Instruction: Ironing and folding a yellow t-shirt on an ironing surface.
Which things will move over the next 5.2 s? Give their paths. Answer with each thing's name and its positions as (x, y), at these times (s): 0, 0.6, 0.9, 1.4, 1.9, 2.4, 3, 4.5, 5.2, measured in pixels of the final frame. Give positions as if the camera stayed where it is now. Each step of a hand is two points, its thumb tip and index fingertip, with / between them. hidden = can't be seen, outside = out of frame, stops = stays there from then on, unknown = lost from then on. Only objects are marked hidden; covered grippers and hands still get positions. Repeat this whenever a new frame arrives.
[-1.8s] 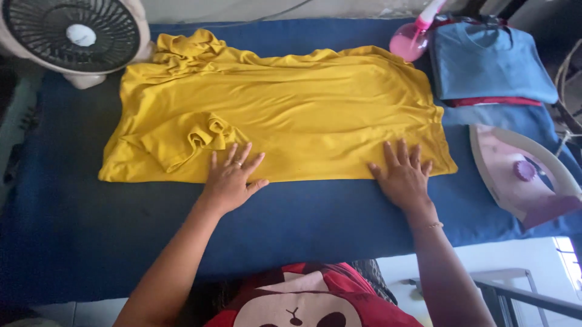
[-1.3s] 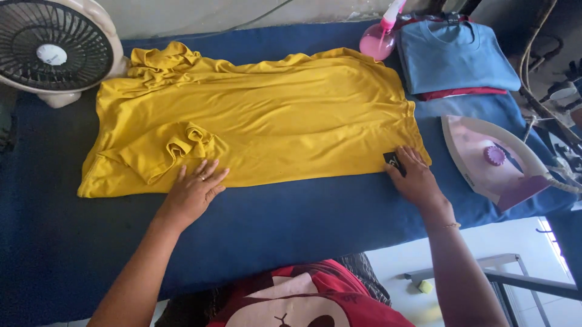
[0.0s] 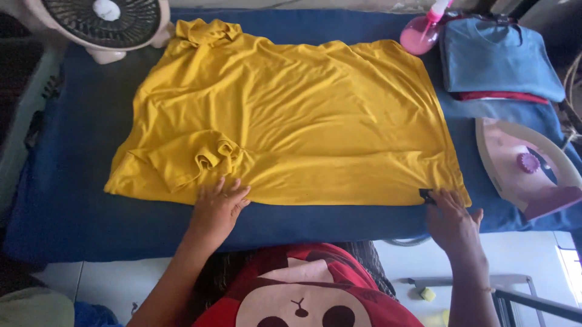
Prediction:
yellow t-shirt: (289, 123) (282, 125) (284, 123) (285, 124) (287, 123) (288, 125) (285, 123) (297, 129) (306, 126)
left hand: (246, 202)/(248, 188) (257, 158)/(254, 153) (255, 156)/(253, 152) (256, 155)/(252, 152) (254, 153)/(249, 150) (250, 162)/(245, 163) (260, 154)/(265, 138) (178, 158)/(178, 148) (184, 131)/(174, 123)
right hand: (430, 209)/(428, 194) (427, 159)/(429, 155) (437, 163)/(436, 159) (447, 158)/(447, 155) (467, 160)/(470, 163) (485, 167)/(482, 169) (435, 139)/(446, 130) (362, 177)/(369, 144) (215, 134)/(221, 116)

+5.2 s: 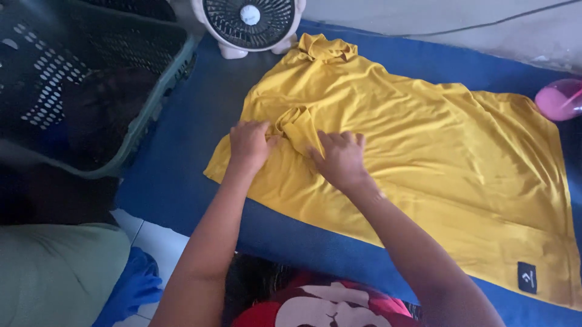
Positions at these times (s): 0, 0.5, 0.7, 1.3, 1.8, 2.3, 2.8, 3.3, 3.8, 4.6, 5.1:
yellow t-shirt: (400, 168) (394, 161) (388, 160) (384, 165) (391, 165) (389, 165) (385, 160) (384, 158) (384, 158) (387, 164) (384, 159)
left hand: (278, 138)/(271, 129) (264, 100)/(261, 85) (248, 148)/(244, 131) (247, 159)/(245, 132) (269, 125)/(264, 117) (263, 100)/(260, 98) (276, 109)/(274, 99) (277, 115)/(281, 101) (260, 135)/(256, 125) (271, 101)/(274, 91) (265, 88)/(267, 88)
right hand: (308, 151)/(318, 135) (331, 131)/(334, 113) (287, 178)/(291, 148) (280, 188)/(287, 160) (314, 124)/(318, 104) (310, 110)/(316, 98) (326, 127)/(335, 115) (324, 135)/(331, 113) (330, 167)/(334, 157) (331, 127)/(333, 116) (318, 101)/(318, 99)

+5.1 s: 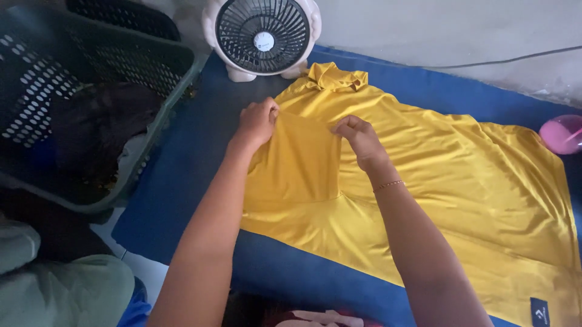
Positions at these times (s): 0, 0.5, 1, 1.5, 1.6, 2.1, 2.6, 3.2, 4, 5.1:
left hand: (274, 112)/(275, 112) (277, 111)/(277, 105) (271, 142)/(265, 124) (255, 138)/(252, 140) (248, 136)/(246, 137) (269, 139)/(273, 125) (243, 177)/(236, 179) (241, 174)/(230, 173) (249, 147)/(250, 147) (268, 95)/(271, 92)
right hand: (331, 130)/(331, 127) (343, 136)/(342, 127) (312, 175)/(325, 150) (310, 194)/(324, 169) (310, 194)/(324, 170) (326, 162)/(336, 139) (339, 200)/(342, 190) (345, 199)/(339, 193) (339, 177)/(337, 164) (319, 143)/(327, 129)

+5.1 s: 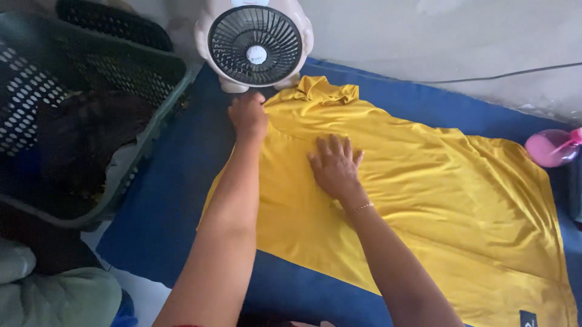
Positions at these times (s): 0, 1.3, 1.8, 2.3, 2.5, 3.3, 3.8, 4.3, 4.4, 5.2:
yellow t-shirt: (387, 202) (399, 212) (400, 217) (396, 216) (395, 211) (387, 207) (391, 208) (392, 211) (392, 208) (370, 201)
left hand: (259, 105)/(262, 102) (219, 211)/(213, 210) (212, 230)/(202, 211) (205, 229)/(213, 198) (261, 210)/(248, 187) (335, 209)/(332, 205) (369, 239)/(375, 223) (416, 277)/(414, 244) (420, 282)/(418, 249) (397, 185)/(392, 166)
right hand: (310, 154)/(318, 140) (360, 229)/(363, 216) (288, 260)/(290, 231) (277, 268)/(278, 232) (269, 247)/(273, 213) (373, 219)/(377, 219) (433, 249)/(439, 241) (529, 280)/(530, 269) (537, 281)/(535, 275) (517, 190)/(536, 182)

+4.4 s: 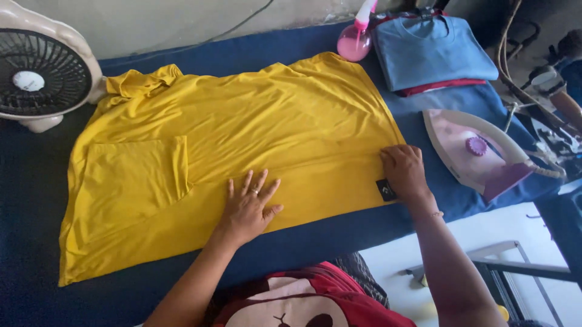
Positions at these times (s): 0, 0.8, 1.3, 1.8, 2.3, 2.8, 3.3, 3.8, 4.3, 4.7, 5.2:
yellow t-shirt: (241, 160) (238, 164) (240, 165) (240, 164) (242, 159) (239, 155) (243, 158) (244, 161) (238, 159) (229, 165) (229, 165)
white and purple iron: (476, 150) (476, 150) (476, 150) (476, 150) (476, 150) (476, 150) (476, 150) (476, 150) (476, 150) (466, 151) (412, 194)
left hand: (284, 207)/(279, 182) (243, 138)/(236, 124) (224, 108)/(214, 94) (236, 135)/(229, 118) (277, 183)/(276, 160) (286, 222)/(283, 196) (276, 222)/(272, 219) (281, 230)/(273, 226) (280, 217)/(276, 187) (299, 222)/(295, 189) (300, 222)/(295, 190)
right hand: (382, 155)/(381, 152) (343, 93)/(357, 79) (328, 78)/(341, 68) (326, 122)/(334, 103) (331, 166)/(333, 146) (384, 168)/(388, 151) (369, 211)/(365, 194) (394, 197)/(390, 183) (387, 170)/(384, 159) (446, 123)/(473, 149) (392, 184)/(416, 173)

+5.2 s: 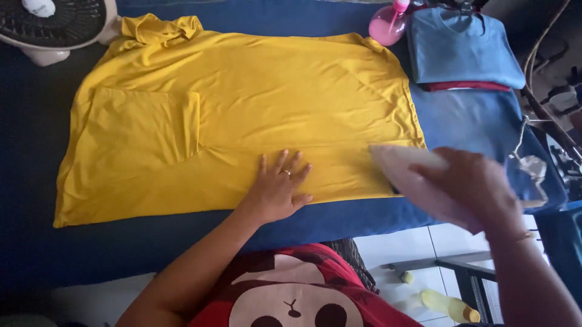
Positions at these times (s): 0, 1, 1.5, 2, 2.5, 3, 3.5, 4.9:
white and purple iron: (432, 184) (351, 176) (351, 174) (393, 183) (254, 184) (265, 193) (227, 182) (151, 190)
left hand: (311, 196)/(310, 164) (250, 186)/(243, 156) (248, 189)/(239, 158) (227, 215)/(228, 193) (203, 208)/(204, 208) (198, 210)/(201, 209) (175, 207)/(179, 203) (66, 184)/(75, 196)
right hand: (412, 172)/(437, 165) (336, 169)/(362, 157) (338, 168)/(364, 155) (381, 163)/(406, 164) (245, 186)/(252, 157) (255, 202)/(262, 173) (211, 185)/(223, 158) (133, 194)/(151, 165)

